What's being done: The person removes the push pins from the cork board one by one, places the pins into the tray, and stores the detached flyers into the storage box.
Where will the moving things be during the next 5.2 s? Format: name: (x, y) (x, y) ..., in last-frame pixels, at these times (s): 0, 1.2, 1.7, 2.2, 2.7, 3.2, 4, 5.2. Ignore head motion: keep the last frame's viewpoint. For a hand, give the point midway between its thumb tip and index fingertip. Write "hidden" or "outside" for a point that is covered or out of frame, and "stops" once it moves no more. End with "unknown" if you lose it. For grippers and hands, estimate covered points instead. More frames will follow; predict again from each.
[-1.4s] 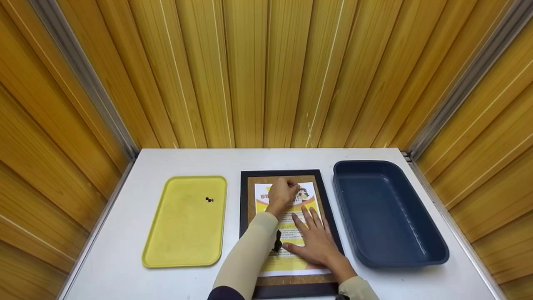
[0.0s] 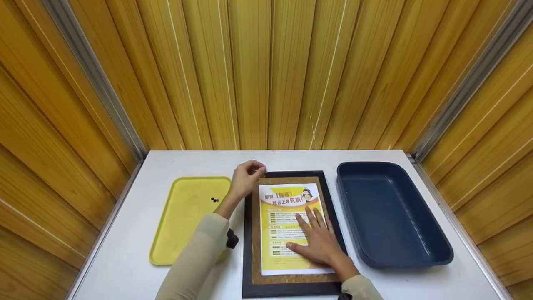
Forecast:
small dark push pin: (265, 173) (217, 182) (208, 194) (208, 198) stops
left hand: (269, 171) (222, 184) (213, 196) (213, 199) (213, 200) (213, 199) (213, 199) (267, 191)

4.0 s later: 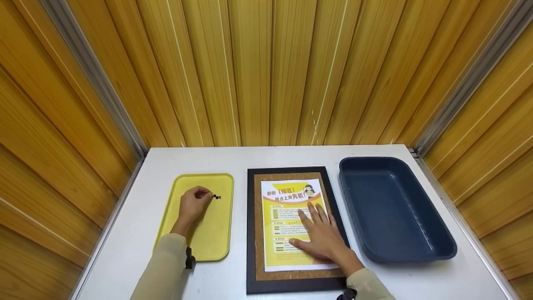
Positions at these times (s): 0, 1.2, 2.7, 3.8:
left hand: (215, 196) (269, 188) (273, 195) (271, 192)

